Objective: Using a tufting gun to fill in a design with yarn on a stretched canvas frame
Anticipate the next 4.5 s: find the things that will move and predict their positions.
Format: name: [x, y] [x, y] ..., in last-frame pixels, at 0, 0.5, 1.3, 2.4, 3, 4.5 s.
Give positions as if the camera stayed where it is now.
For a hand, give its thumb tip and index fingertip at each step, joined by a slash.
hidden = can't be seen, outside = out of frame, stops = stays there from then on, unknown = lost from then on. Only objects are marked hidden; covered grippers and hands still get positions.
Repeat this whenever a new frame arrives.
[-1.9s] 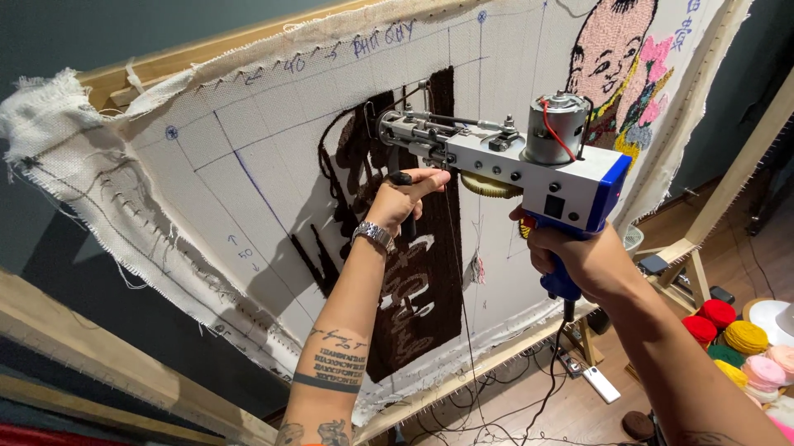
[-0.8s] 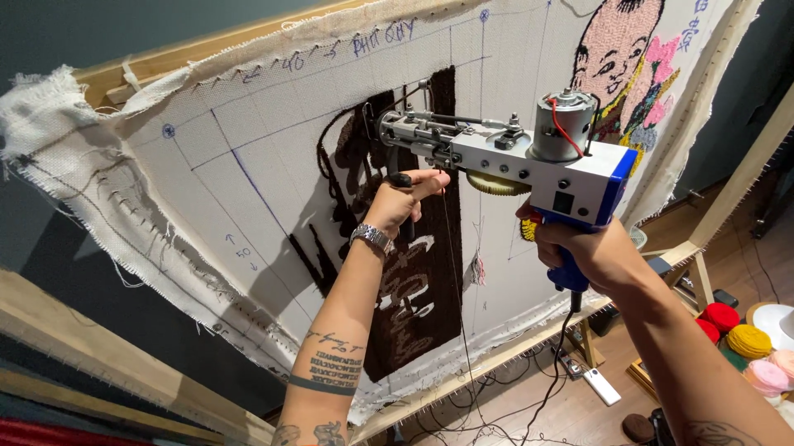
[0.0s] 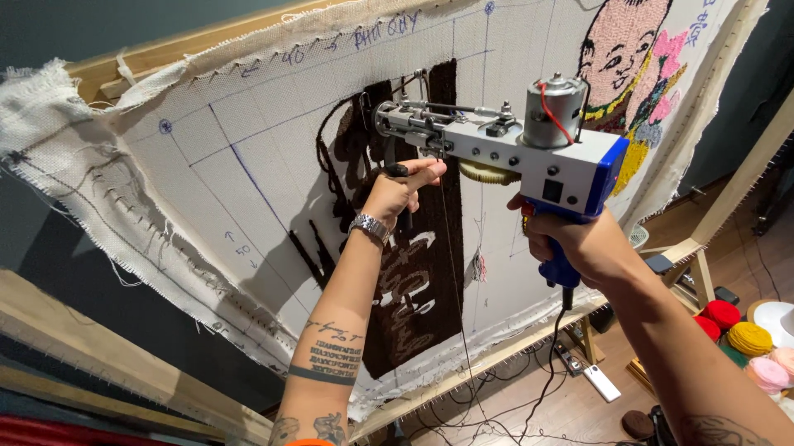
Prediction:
blue and silver tufting gun: [525, 156] [490, 173] [484, 170] [506, 164] [566, 203] [617, 321]
strand of dark brown yarn: [455, 273] [453, 275] [435, 275] [430, 287] [463, 319] [592, 424]
left hand: [444, 166]/[436, 163] [423, 163]/[418, 163] [367, 161]/[365, 189] [400, 154]/[381, 175] [464, 204]/[469, 190] [394, 171]/[388, 180]
right hand: [527, 227]/[522, 218] [500, 234]/[502, 214] [467, 234]/[475, 242] [492, 236]/[477, 217] [559, 275]/[553, 266] [625, 392]/[633, 388]

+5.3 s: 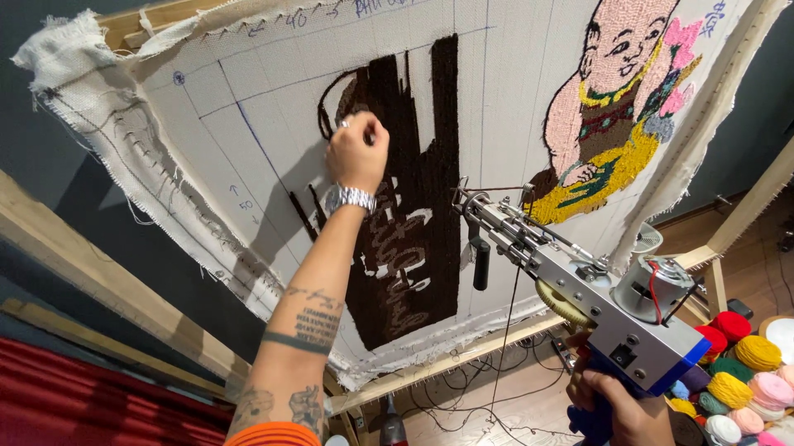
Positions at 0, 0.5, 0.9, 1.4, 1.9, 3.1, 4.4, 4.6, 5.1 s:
blue and silver tufting gun: [589, 305] [578, 323] [567, 350] [568, 358] [572, 358] [456, 278] [437, 327] [446, 322] [492, 285]
strand of dark brown yarn: [510, 322] [510, 322] [462, 369] [468, 377] [465, 381] [565, 400] [546, 256] [525, 275] [478, 387]
left hand: [376, 126]/[380, 133] [473, 299]/[465, 278] [473, 322]/[459, 324] [471, 329]/[455, 334] [476, 330]/[458, 340] [371, 286]/[384, 282] [385, 337]/[380, 326] [392, 319]/[390, 321] [412, 284]/[414, 299]
right hand: [585, 370]/[588, 366] [581, 388]/[575, 376] [574, 410]/[559, 395] [575, 412]/[558, 398] [579, 416]/[559, 398] [591, 399]/[605, 399] [511, 188]/[517, 185] [526, 243]/[526, 243] [570, 359]/[544, 334]

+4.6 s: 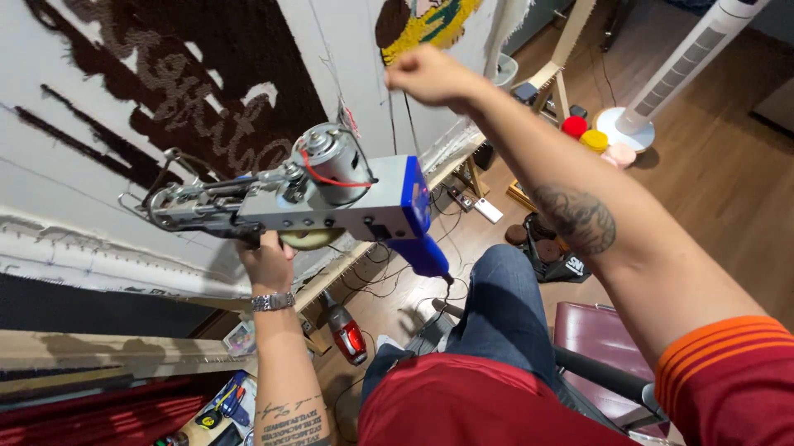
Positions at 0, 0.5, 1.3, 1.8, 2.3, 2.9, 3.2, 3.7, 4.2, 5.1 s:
blue and silver tufting gun: [333, 208] [362, 147] outside outside outside outside outside outside outside outside
strand of dark brown yarn: [393, 121] [378, 260] [261, 142] [202, 97] [198, 99] [167, 97] [172, 97] [178, 93] [171, 92] [186, 96]
left hand: [270, 228]/[267, 231] [270, 179]/[280, 196] [225, 19]/[240, 8] outside outside outside outside outside outside outside
right hand: [386, 83]/[388, 85] [457, 195]/[427, 179] [358, 46]/[348, 45] outside outside outside outside outside outside outside

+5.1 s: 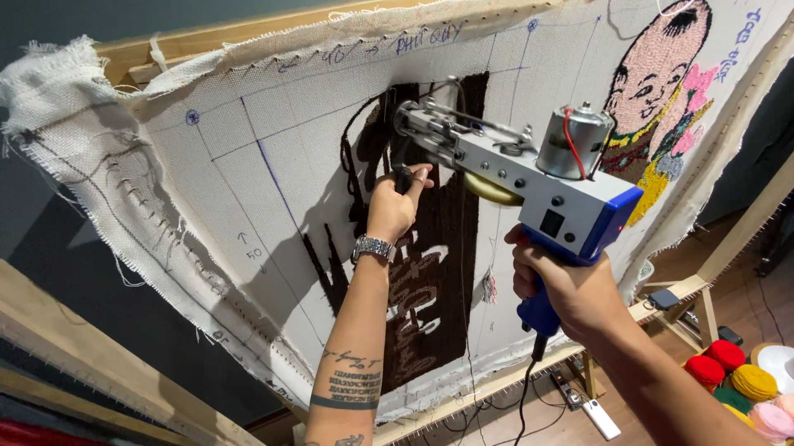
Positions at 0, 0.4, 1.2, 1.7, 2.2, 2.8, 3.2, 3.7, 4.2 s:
blue and silver tufting gun: [531, 183] [531, 181] [531, 189] [544, 183] [612, 193] [646, 205] [606, 190] [585, 189] [563, 182]
strand of dark brown yarn: [464, 297] [467, 296] [465, 298] [483, 297] [506, 321] [517, 324] [488, 322] [485, 319] [489, 312]
left hand: [419, 173]/[429, 171] [419, 171]/[428, 167] [415, 175]/[424, 168] [424, 168]/[432, 158] [487, 204]/[501, 189] [518, 219]/[518, 222] [486, 220]/[480, 222] [484, 215]/[479, 219] [487, 205]/[482, 204]
right hand: [510, 245]/[512, 250] [506, 243]/[509, 245] [507, 258]/[502, 250] [527, 252]/[520, 245] [606, 276]/[597, 259] [636, 287]/[645, 285] [604, 277]/[593, 257] [585, 267]/[565, 249] [563, 264]/[557, 247]

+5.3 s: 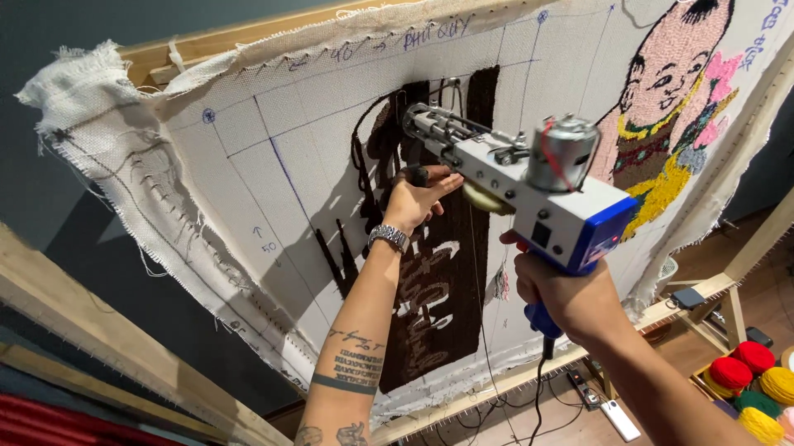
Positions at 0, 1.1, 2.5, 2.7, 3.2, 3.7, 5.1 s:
blue and silver tufting gun: [524, 195] [526, 191] [667, 213] [692, 247] [710, 277] [659, 301] [730, 439]
strand of dark brown yarn: [479, 297] [490, 292] [525, 323] [531, 342] [565, 345] stops
left hand: [462, 180]/[449, 174] [456, 171]/[446, 164] [522, 214]/[535, 211] [540, 242]/[551, 238] [431, 155]/[417, 148] [404, 125]/[399, 124] [590, 440]/[547, 382]
right hand: [518, 266]/[512, 256] [514, 260]/[521, 285] [661, 301]/[623, 264] [696, 331]/[647, 288] [705, 363]/[670, 321] [658, 374]/[653, 352] outside

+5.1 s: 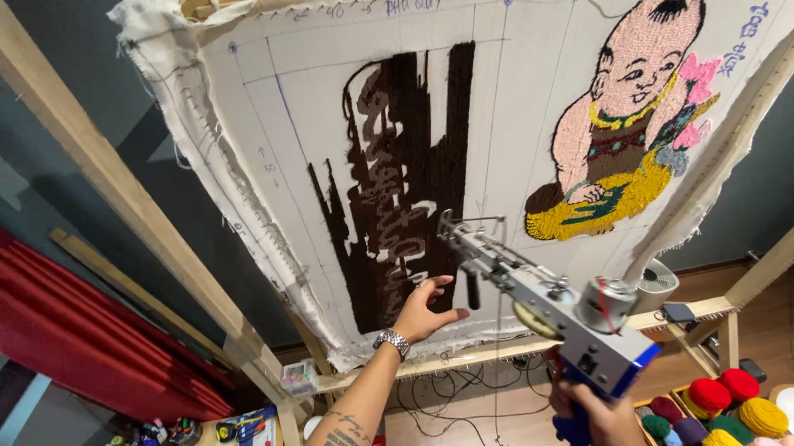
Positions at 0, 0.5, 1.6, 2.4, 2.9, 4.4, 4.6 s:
blue and silver tufting gun: [564, 325] [490, 359] [407, 331] [436, 350] [417, 343] [505, 350] [508, 354]
strand of dark brown yarn: [498, 359] [498, 359] [503, 434] [496, 349] [490, 282] [404, 399] [404, 399]
left hand: [465, 312]/[453, 281] [425, 355]/[406, 342] [338, 317]/[332, 323] [370, 327]/[362, 339] [361, 333]/[356, 348] [422, 332]/[414, 311] [423, 332]/[423, 316]
right hand: [566, 385]/[555, 365] [509, 416]/[505, 406] [521, 425]/[530, 418] unknown

